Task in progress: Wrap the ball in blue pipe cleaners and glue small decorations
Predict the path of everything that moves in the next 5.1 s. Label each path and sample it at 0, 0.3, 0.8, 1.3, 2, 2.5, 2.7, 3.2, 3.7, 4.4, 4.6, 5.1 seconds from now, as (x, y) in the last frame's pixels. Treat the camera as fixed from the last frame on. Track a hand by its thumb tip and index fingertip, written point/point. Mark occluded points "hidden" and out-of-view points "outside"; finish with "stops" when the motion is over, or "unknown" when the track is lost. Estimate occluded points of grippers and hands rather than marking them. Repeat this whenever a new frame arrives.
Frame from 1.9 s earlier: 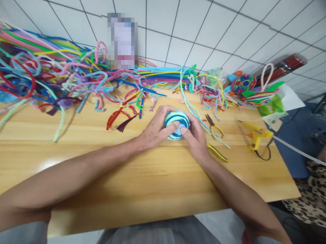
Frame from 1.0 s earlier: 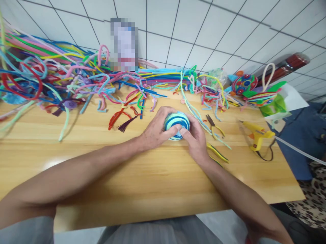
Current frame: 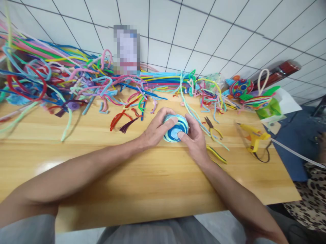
ball half wrapped in blue pipe cleaners: (176, 128) (176, 128) (176, 128) (177, 127) (179, 125) (177, 123) (178, 123) (177, 124) (174, 123) (176, 124) (176, 123) (175, 119)
left hand: (177, 119)/(176, 117) (180, 124)/(175, 117) (179, 124)/(178, 116) (182, 129)/(178, 115) (182, 136)/(182, 120) (178, 127)/(179, 113) (178, 127)/(179, 118) (178, 120)/(178, 119) (175, 116)/(175, 115) (176, 118)/(176, 117) (175, 118)/(176, 116) (178, 126)/(173, 103)
right hand: (178, 133)/(184, 115) (178, 134)/(184, 115) (179, 132)/(186, 116) (181, 132)/(186, 116) (184, 129)/(189, 118) (173, 137)/(187, 115) (173, 136)/(187, 115) (174, 136)/(189, 117) (176, 146)/(176, 150) (227, 105)/(226, 111) (216, 105)/(215, 105) (187, 129)/(188, 114)

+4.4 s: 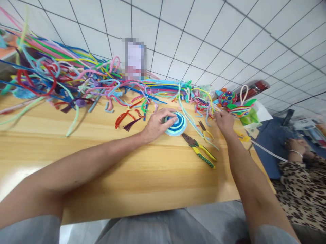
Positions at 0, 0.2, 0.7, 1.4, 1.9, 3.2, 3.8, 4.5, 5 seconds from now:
ball half wrapped in blue pipe cleaners: (176, 124) (176, 123) (174, 120) (179, 122) (171, 126) (177, 126) (165, 103) (177, 121) (176, 124)
large pliers with yellow-green handles: (198, 148) (198, 148) (198, 148) (198, 148) (198, 148) (198, 148) (198, 148) (168, 108) (173, 108)
left hand: (176, 119)/(176, 119) (175, 119)/(176, 118) (178, 126)/(174, 107) (180, 129)/(175, 108) (174, 126)/(168, 120) (174, 142)/(171, 112) (166, 110)/(159, 98) (177, 129)/(172, 113) (176, 135)/(170, 114)
right hand: (216, 112)/(215, 116) (208, 111)/(207, 111) (185, 129)/(185, 117) (185, 131)/(186, 117) (177, 135)/(178, 125) (177, 138)/(185, 118) (199, 148)/(197, 143) (169, 133)/(166, 124) (182, 135)/(186, 115)

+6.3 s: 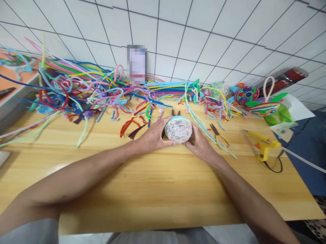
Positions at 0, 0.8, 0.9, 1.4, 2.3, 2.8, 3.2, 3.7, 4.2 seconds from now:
left hand: (177, 144)/(177, 118) (167, 138)/(170, 124) (167, 138)/(170, 125) (166, 139)/(169, 126) (175, 141)/(174, 121) (175, 144)/(173, 121) (176, 146)/(174, 120) (169, 127)/(169, 118) (155, 78)/(147, 75)
right hand: (182, 141)/(185, 122) (185, 141)/(186, 126) (185, 141)/(186, 126) (185, 141)/(186, 128) (181, 143)/(187, 123) (181, 144)/(186, 122) (182, 142)/(186, 122) (185, 141)/(190, 120) (197, 130)/(192, 120)

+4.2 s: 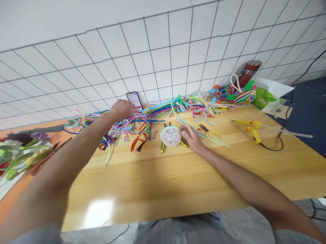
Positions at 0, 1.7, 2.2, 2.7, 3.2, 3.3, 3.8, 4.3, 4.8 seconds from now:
right hand: (182, 132)/(180, 125) (183, 131)/(181, 126) (177, 141)/(178, 126) (175, 142)/(177, 127) (175, 142)/(177, 127) (176, 140)/(178, 126) (177, 142)/(180, 146) (174, 159)/(176, 161) (175, 160)/(178, 164)

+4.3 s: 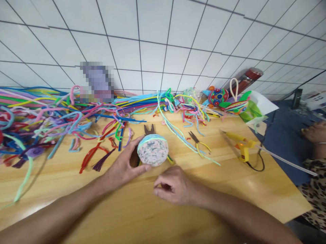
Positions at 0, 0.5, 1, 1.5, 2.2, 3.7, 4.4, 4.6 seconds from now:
short light blue pipe cleaner: (188, 125) (188, 125) (194, 123) (200, 120) (211, 116) (162, 189) (151, 192) (152, 195)
left hand: (149, 165)/(144, 136) (149, 165)/(144, 136) (146, 160)/(143, 137) (146, 159)/(143, 137) (142, 157)/(141, 138) (149, 199)/(146, 201) (152, 188)/(159, 201) (150, 183)/(158, 199)
right hand: (154, 192)/(157, 191) (155, 200)/(160, 199) (189, 127)/(186, 128) (203, 112)/(206, 118) (213, 117)/(215, 118) (177, 172)/(181, 177) (172, 175)/(176, 180) (173, 177)/(177, 182)

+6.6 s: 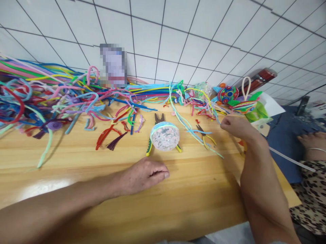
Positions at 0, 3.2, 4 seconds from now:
left hand: (167, 174)/(163, 182) (168, 176)/(167, 179) (168, 175)/(168, 177)

